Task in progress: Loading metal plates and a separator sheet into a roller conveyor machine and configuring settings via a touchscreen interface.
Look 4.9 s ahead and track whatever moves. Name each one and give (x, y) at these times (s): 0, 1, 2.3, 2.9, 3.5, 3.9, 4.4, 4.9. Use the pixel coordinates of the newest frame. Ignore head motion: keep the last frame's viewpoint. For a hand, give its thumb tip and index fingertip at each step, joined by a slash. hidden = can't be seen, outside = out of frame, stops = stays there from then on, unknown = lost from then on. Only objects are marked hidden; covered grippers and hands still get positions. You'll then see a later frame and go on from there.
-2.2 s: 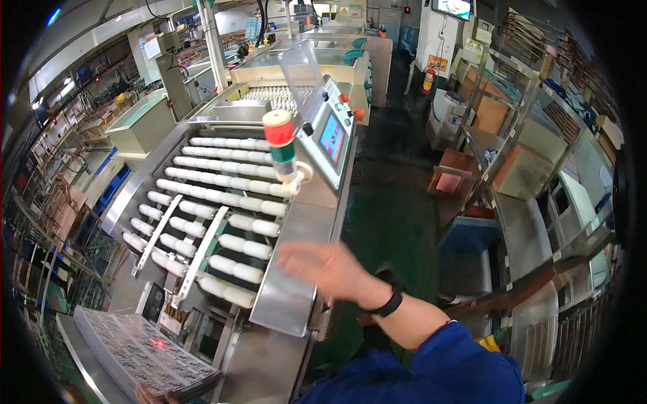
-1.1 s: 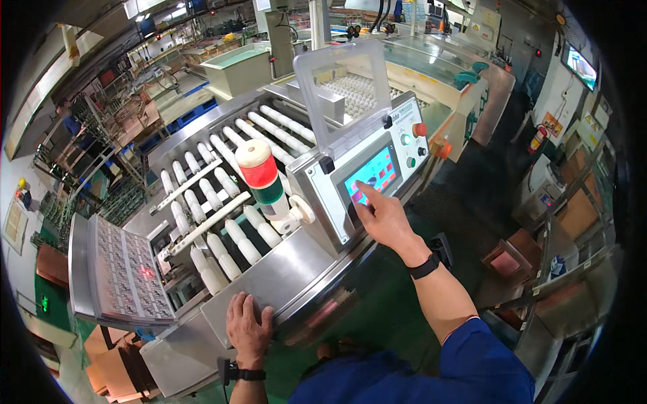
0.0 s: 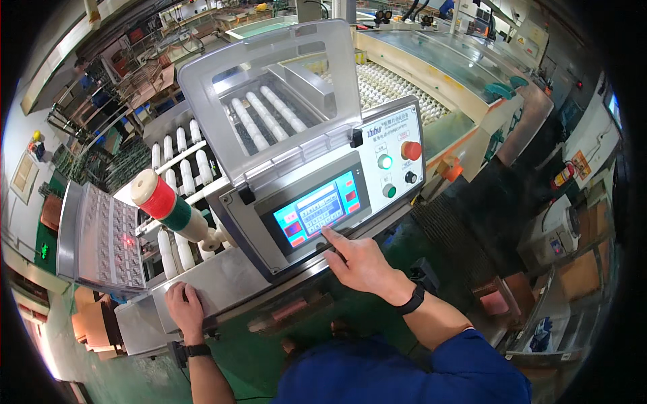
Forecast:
left hand: (187, 287)/(184, 286) (184, 289)/(184, 288) (184, 289)/(183, 288) (193, 287)/(192, 284) (195, 286)/(193, 283) stops
right hand: (328, 256)/(325, 229) (332, 245)/(331, 219) (329, 253)/(323, 229) (315, 282)/(307, 265) (280, 310)/(273, 298) (261, 320)/(256, 308) (260, 327)/(256, 313) (268, 323)/(263, 311)

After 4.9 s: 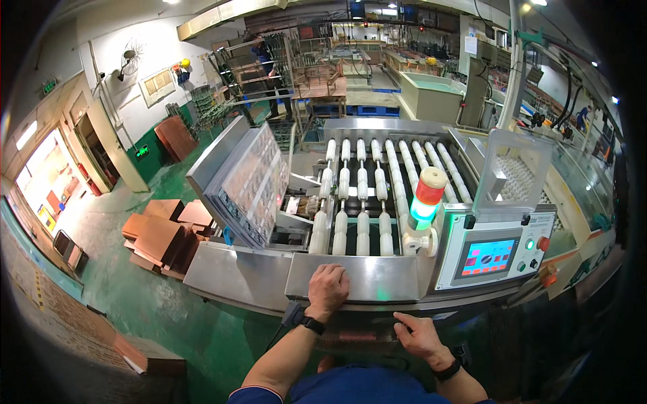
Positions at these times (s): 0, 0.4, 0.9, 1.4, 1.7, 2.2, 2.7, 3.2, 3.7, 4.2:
left hand: (344, 274)/(344, 271) (323, 277)/(324, 272) (331, 274)/(326, 266) stops
right hand: (397, 327)/(395, 317) (404, 328)/(403, 317) (407, 323)/(407, 311) (436, 316)/(440, 300) (444, 312)/(452, 291) (451, 309)/(462, 285) (455, 289)/(465, 266) (444, 303)/(451, 283) (443, 306)/(451, 286) (451, 300)/(460, 279)

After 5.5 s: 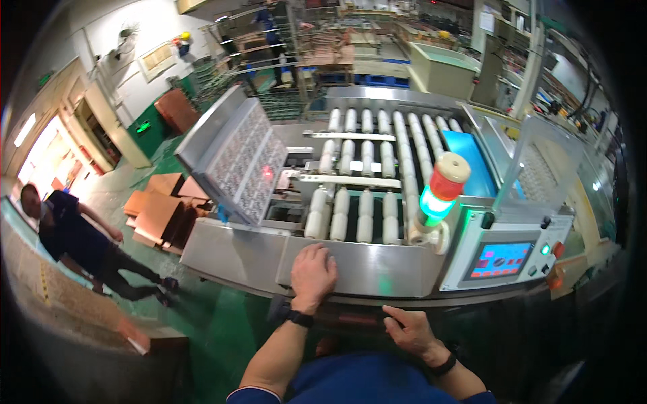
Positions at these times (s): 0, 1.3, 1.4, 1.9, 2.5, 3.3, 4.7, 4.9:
left hand: (330, 258)/(327, 250) (325, 265)/(323, 249) (319, 267)/(319, 250) (342, 288)/(344, 264) (299, 326)/(307, 320) (341, 315)/(346, 309) (335, 268)/(334, 258) (332, 269)/(332, 260)
right hand: (387, 320)/(385, 309) (379, 304)/(379, 296) (375, 303)/(377, 297) (402, 320)/(406, 315) (385, 358)/(385, 355) (442, 365)/(441, 362) (423, 366)/(419, 363) (419, 367)/(416, 364)

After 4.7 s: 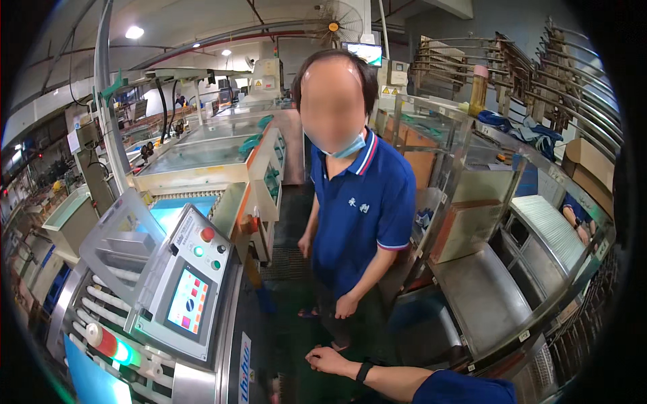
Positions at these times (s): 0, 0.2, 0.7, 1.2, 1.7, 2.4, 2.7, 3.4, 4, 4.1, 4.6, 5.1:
left hand: outside outside outside outside outside outside outside outside (295, 375)/(299, 387) (300, 369)/(305, 381) (298, 361)/(301, 373) (313, 361)/(316, 372)
right hand: (307, 357)/(306, 359) (307, 361)/(306, 363) (301, 365)/(300, 367) (298, 369)/(296, 369) (295, 366)/(295, 369) (276, 317)/(275, 322) (271, 254)/(268, 257) (242, 204)/(241, 205) (196, 218)/(193, 214) (195, 222)/(190, 218) (197, 215)/(192, 213) (199, 212)/(195, 211)

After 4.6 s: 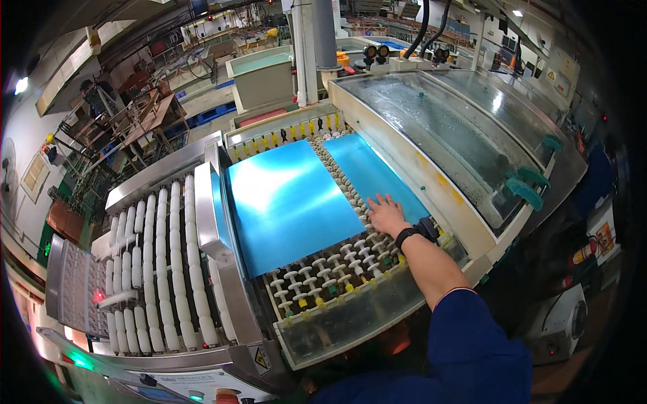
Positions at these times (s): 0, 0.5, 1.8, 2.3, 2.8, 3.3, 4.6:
blue-coated metal plate: (376, 178) (376, 176) (251, 334) (251, 334) hidden hidden hidden
right hand: (371, 212)/(369, 199) (380, 207)/(379, 196) outside outside outside outside outside

